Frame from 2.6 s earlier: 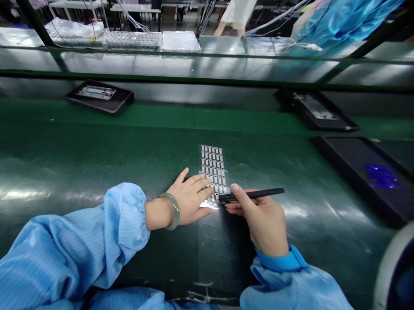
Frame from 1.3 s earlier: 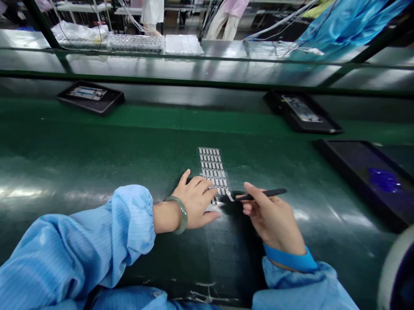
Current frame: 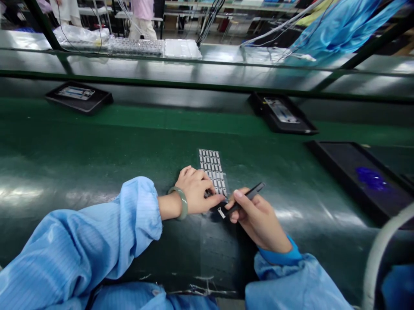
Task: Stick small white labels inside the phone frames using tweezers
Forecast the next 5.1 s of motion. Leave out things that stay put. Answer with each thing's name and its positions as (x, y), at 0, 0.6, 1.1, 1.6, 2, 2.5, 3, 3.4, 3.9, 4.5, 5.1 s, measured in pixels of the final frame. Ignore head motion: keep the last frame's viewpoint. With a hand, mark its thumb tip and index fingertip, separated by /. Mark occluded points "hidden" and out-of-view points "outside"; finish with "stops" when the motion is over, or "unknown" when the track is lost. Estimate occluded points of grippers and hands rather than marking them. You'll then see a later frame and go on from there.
black tweezers: (246, 198) (247, 202) (234, 205) (225, 232) (228, 236) (229, 238) (229, 236) (229, 234) (228, 234) (228, 235) (262, 206)
small white label: (222, 213) (221, 218) (210, 228) (218, 269) (222, 274) (226, 278) (227, 275) (225, 274) (224, 273) (223, 273) (232, 216)
left hand: (224, 199)/(213, 195) (219, 197)/(213, 194) (221, 192)/(211, 194) (217, 194)/(209, 200) (220, 207)/(211, 198) (217, 200)/(210, 190) (220, 197)/(211, 191) (221, 198)/(207, 195) (223, 198)/(209, 193) (225, 187)/(209, 193) (218, 208)/(225, 177)
right hand: (233, 192)/(234, 200) (235, 194)/(235, 205) (220, 206)/(220, 212) (213, 235)/(219, 238) (215, 237)/(221, 240) (216, 241)/(223, 244) (217, 238)/(223, 240) (216, 238)/(222, 239) (215, 238)/(222, 240) (216, 239)/(222, 240) (253, 199)/(251, 206)

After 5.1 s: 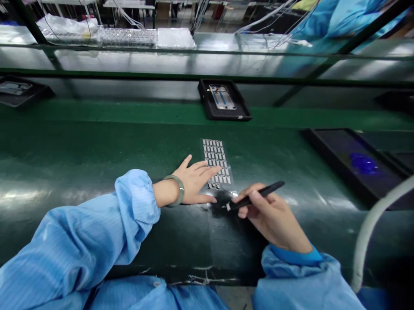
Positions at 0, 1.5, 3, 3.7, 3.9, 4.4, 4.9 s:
black tweezers: (257, 195) hidden (188, 167) (186, 167) (186, 166) (199, 162) (182, 157)
clear sheet of white labels: (217, 164) (221, 156) stops
black tray with phone frame: (223, 100) (163, 138) (128, 172) (125, 167) (126, 168) (125, 172) (123, 160)
small white label: (228, 207) hidden (160, 170) (159, 170) hidden hidden hidden
left hand: (215, 200)/(220, 169) (149, 172)/(151, 171) (153, 189)/(155, 180) (152, 186)/(155, 179) (151, 183)/(158, 175) (154, 187)/(159, 175) (153, 188)/(159, 175)

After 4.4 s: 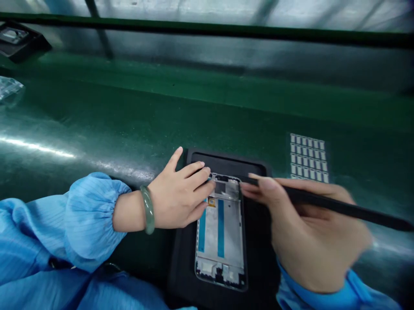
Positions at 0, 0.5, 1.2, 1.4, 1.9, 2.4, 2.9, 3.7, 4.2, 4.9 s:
black tweezers: (323, 202) (274, 176) (275, 175) (274, 175) (273, 176) (273, 176) (274, 177) (270, 181) (278, 177) (271, 177)
right hand: (254, 176)/(267, 179) (232, 170)/(239, 169) (233, 169)/(239, 170) (233, 169)/(239, 170) (230, 170)/(239, 171) (229, 171)/(237, 170) (229, 172)/(237, 171) (228, 174)/(233, 170) (232, 171)/(241, 168) (227, 171)/(233, 168)

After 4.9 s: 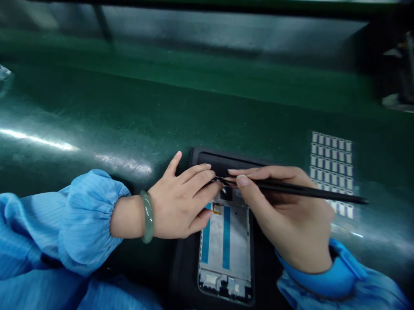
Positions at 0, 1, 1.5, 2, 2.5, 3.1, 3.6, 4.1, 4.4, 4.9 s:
black tweezers: (291, 189) (298, 197) (299, 194) (296, 188) (287, 181) (294, 186) (275, 182) (290, 182) (275, 185) (337, 213)
black tray with phone frame: (226, 238) (223, 237) (219, 237) (218, 236) (219, 237) (222, 237) (221, 238) (223, 243) (224, 249) (230, 264)
left hand: (212, 208)/(222, 185) (213, 208)/(222, 185) (214, 207)/(223, 184) (213, 208)/(222, 184) (214, 208)/(222, 184) (218, 216)/(223, 185) (217, 216)/(223, 185) (215, 216)/(224, 187) (213, 215)/(221, 188) (282, 281)/(244, 230)
right hand: (237, 177)/(244, 175) (236, 182)/(247, 178) (238, 181)/(253, 178) (237, 177)/(246, 174) (232, 175)/(238, 171) (236, 176)/(246, 173) (227, 175)/(230, 172) (235, 175)/(241, 172) (234, 177)/(237, 176) unknown

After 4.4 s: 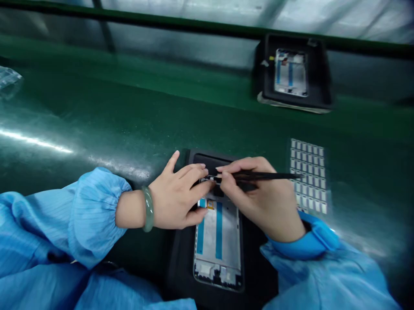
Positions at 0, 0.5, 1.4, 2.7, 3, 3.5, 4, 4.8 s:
black tweezers: (259, 176) (309, 199) outside (393, 245) (399, 248) outside outside (337, 237)
clear sheet of white labels: (309, 175) (309, 175) (309, 175) (300, 181) (299, 182) (304, 177) stops
black tray with phone frame: (218, 229) (223, 246) (224, 241) (151, 40) stops
black tray with phone frame: (292, 73) (292, 73) (292, 73) (292, 73) (292, 73) (271, 56) (244, 56) (227, 239)
small white label: hidden hidden hidden hidden (311, 223) (359, 222) (371, 224) (255, 203)
left hand: (208, 207)/(215, 183) (270, 265)/(236, 222) (291, 271)/(253, 212) (281, 244)/(299, 226) (279, 251)/(297, 236) (258, 118)/(267, 106) (229, 79)/(229, 82) (248, 300)/(228, 277)

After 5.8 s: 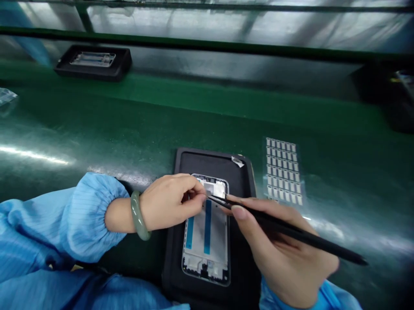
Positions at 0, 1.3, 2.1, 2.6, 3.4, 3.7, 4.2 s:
black tweezers: (285, 227) (296, 207) (296, 227) (292, 188) (252, 178) (252, 178) (253, 181)
black tray with phone frame: (208, 227) (209, 231) (209, 229) (209, 224) (209, 218) stops
small white label: (218, 190) (232, 184) (219, 188) (224, 179) (203, 178) stops
left hand: (201, 196)/(201, 201) (207, 178)/(214, 170) (212, 195)/(211, 202) (202, 210)/(195, 184) (202, 207)/(197, 187) (202, 208)/(196, 186) (200, 204)/(202, 185)
right hand: (231, 207)/(236, 199) (262, 190)/(268, 188) (241, 202)/(250, 198) (254, 176)/(259, 176) (220, 172)/(225, 174) (219, 171)/(224, 175) (217, 176)/(222, 178)

